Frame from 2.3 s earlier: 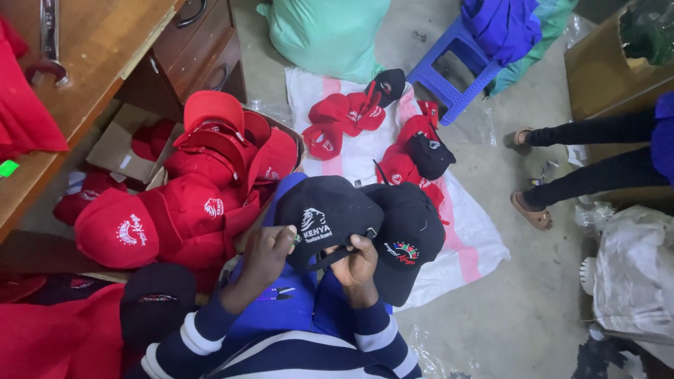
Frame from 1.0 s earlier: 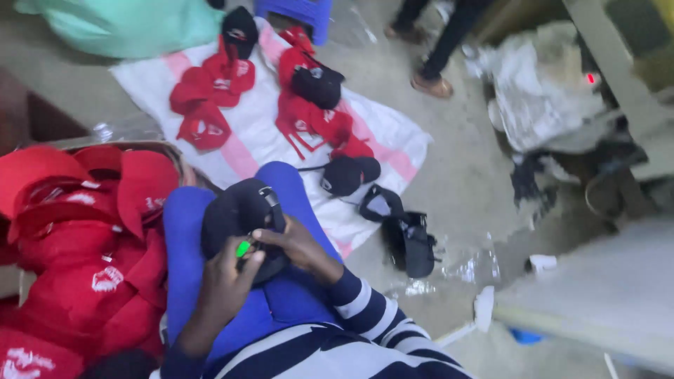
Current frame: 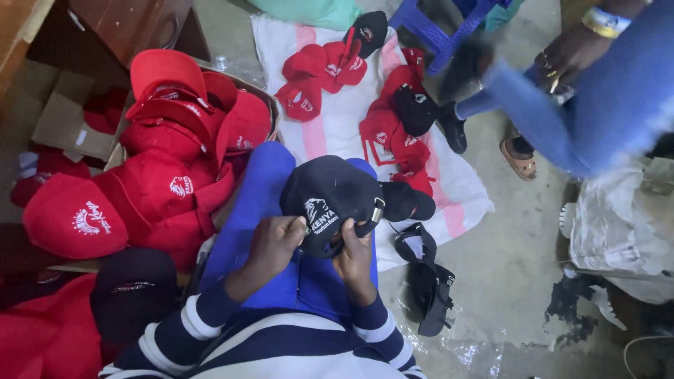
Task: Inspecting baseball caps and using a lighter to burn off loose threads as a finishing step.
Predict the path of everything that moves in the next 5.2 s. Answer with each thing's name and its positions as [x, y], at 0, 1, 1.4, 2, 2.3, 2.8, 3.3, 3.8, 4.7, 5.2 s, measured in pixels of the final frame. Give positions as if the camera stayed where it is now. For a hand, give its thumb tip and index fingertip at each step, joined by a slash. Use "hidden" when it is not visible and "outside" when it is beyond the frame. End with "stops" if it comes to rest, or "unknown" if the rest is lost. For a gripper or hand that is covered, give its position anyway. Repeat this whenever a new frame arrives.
black Kenya baseball cap: [331, 202] [330, 206] [332, 208] [334, 208] [339, 207] [337, 210] [336, 212] [335, 210] [337, 213] [340, 213]
green lighter: [305, 227] [300, 239] [303, 241] [295, 235] [291, 209] outside outside stops
green lighter: outside outside outside outside outside outside outside [304, 244] [311, 229] [314, 234]
left hand: [305, 217]/[291, 246] [302, 223]/[292, 252] [303, 225]/[293, 253] [296, 219]/[292, 254] [278, 204]/[283, 221] outside outside [299, 242]/[300, 263] [309, 227]/[301, 256] [311, 231]/[296, 261]
right hand: [352, 221]/[353, 216] [352, 228]/[351, 217] [353, 226]/[351, 217] [354, 228]/[354, 215] [357, 224]/[357, 214] [362, 216]/[357, 204] [356, 226]/[357, 217] [330, 244]/[342, 250] [324, 257]/[325, 243] [326, 259]/[328, 243]

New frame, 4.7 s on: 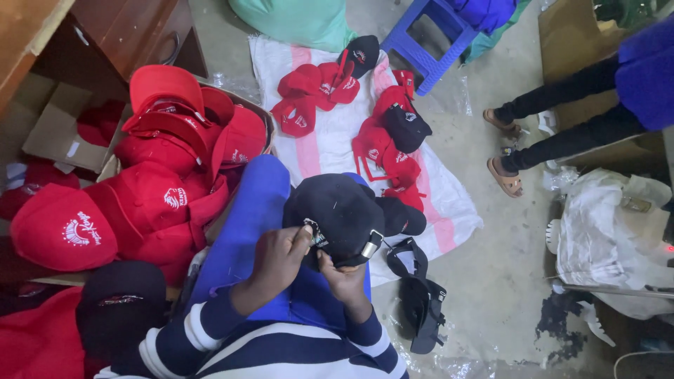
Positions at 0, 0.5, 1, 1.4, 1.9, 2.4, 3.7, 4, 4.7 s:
black Kenya baseball cap: [334, 217] [338, 216] [336, 218] [333, 220] [333, 221] [340, 218] outside outside outside
green lighter: [309, 231] [310, 236] [312, 236] [309, 228] [305, 224] [303, 244] outside outside outside
left hand: [308, 227]/[299, 255] [309, 231]/[293, 260] [314, 231]/[297, 261] [301, 212]/[288, 245] [298, 212]/[284, 243] [304, 225]/[299, 255] outside outside outside
right hand: [320, 259]/[321, 246] [322, 260]/[325, 245] [318, 262]/[323, 257] [317, 269]/[319, 254] [318, 268]/[321, 250] [326, 262]/[335, 247] [330, 194]/[320, 187] [312, 195]/[302, 191] [296, 250]/[294, 239]

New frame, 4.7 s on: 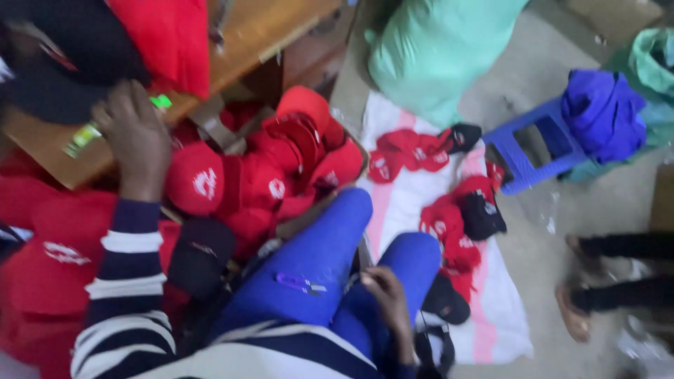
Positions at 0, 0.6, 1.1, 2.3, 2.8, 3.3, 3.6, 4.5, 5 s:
green lighter: [159, 102] [176, 109] [176, 109] hidden hidden hidden hidden hidden hidden
purple thread snips: [300, 283] [302, 266] [134, 150] hidden hidden hidden hidden hidden hidden
black Kenya baseball cap: [434, 345] [434, 345] [434, 345] [434, 345] [434, 345] [434, 345] [437, 359] [457, 302] [443, 286]
left hand: [162, 112]/[143, 88] [294, 270]/[304, 258] [143, 158]/[135, 137] unknown
right hand: [366, 282]/[367, 272] [319, 298]/[334, 266] [351, 286]/[357, 273] [388, 313]/[388, 311] [395, 333]/[394, 333] [399, 362]/[397, 357] [394, 353]/[401, 349] outside outside

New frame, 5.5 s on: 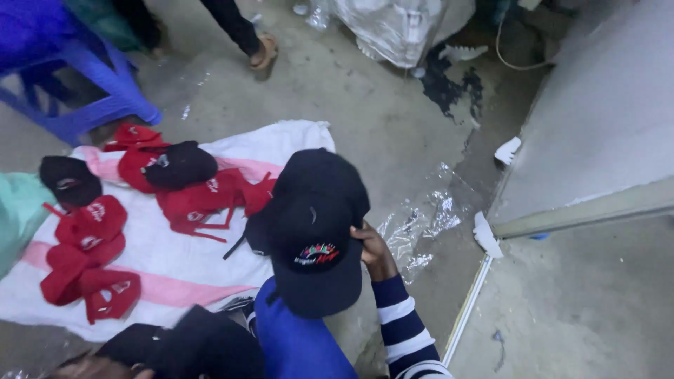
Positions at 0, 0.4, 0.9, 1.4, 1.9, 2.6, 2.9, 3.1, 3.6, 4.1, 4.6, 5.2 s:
black Kenya baseball cap: [179, 345] [158, 346] [162, 373] outside outside outside outside outside outside outside [236, 376] outside
stack of black caps: [316, 232] [233, 368] [250, 357] [245, 371] [196, 352] stops
left hand: [179, 359]/[170, 352] [234, 291]/[222, 302] [203, 356]/[201, 333] [221, 360]/[218, 340] outside outside outside outside outside outside outside outside
right hand: [350, 231]/[345, 216] [273, 314]/[257, 314] [299, 311]/[310, 307] [271, 337]/[283, 322] outside outside outside outside [172, 369]/[174, 353] outside [225, 378]/outside outside

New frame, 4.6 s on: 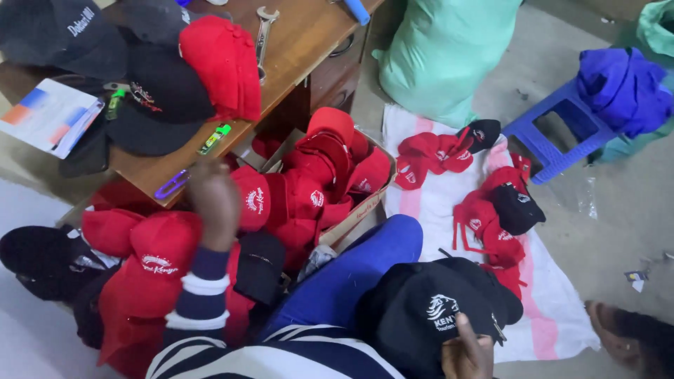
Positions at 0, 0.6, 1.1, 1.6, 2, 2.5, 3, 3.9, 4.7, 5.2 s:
purple thread snips: [174, 184] [303, 237] [424, 286] [423, 286] [430, 294] stops
black Kenya baseball cap: [442, 316] [429, 290] [426, 292] [426, 291] [422, 293] [418, 292] stops
left hand: [224, 172]/[227, 166] [366, 271]/[384, 259] [425, 305]/[445, 282] [426, 305]/[446, 283] [426, 311]/[449, 291] [423, 304]/[443, 280] [419, 303]/[436, 289] [420, 306]/[437, 287] [423, 302]/[439, 285] [423, 299]/[439, 285]
right hand: [466, 318]/[455, 317] [467, 301]/[446, 320] [469, 312]/[451, 328] [467, 313]/[444, 320] [460, 314]/[442, 322] [440, 319]/[436, 310] [453, 316]/[430, 325] [455, 318]/[429, 333] [450, 320]/[424, 333] [450, 318]/[426, 326]

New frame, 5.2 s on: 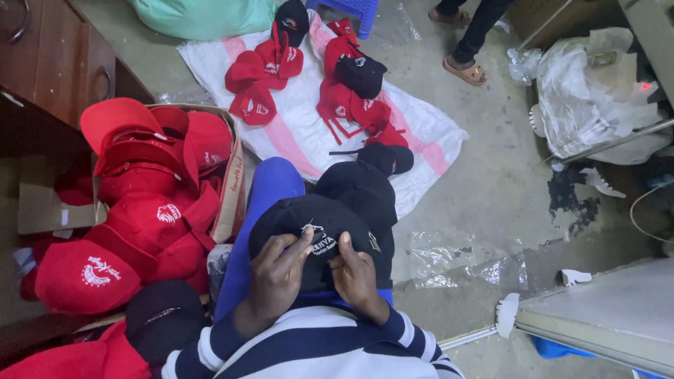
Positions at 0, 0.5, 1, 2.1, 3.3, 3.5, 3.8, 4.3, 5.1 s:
purple thread snips: [303, 250] [302, 250] [301, 250] [292, 233] [290, 251] [301, 252] [304, 250] [301, 252] [295, 256]
black Kenya baseball cap: [310, 242] [311, 243] [313, 239] [320, 242] [319, 234] [322, 234] [320, 233] [320, 236] [315, 238]
left hand: [309, 249]/[311, 229] [307, 253]/[312, 230] [310, 253]/[312, 227] [310, 246]/[318, 230] [305, 261]/[305, 237] [310, 262]/[309, 239] [314, 262]/[311, 240] [315, 261]/[318, 244] [307, 258]/[304, 235]
right hand: [347, 237]/[333, 260] [349, 239]/[332, 266] [349, 231]/[332, 236] [337, 236]/[332, 250] [355, 222]/[352, 216] [358, 217]/[347, 228] [348, 231]/[355, 202] [346, 236]/[349, 205] [339, 230]/[326, 232]

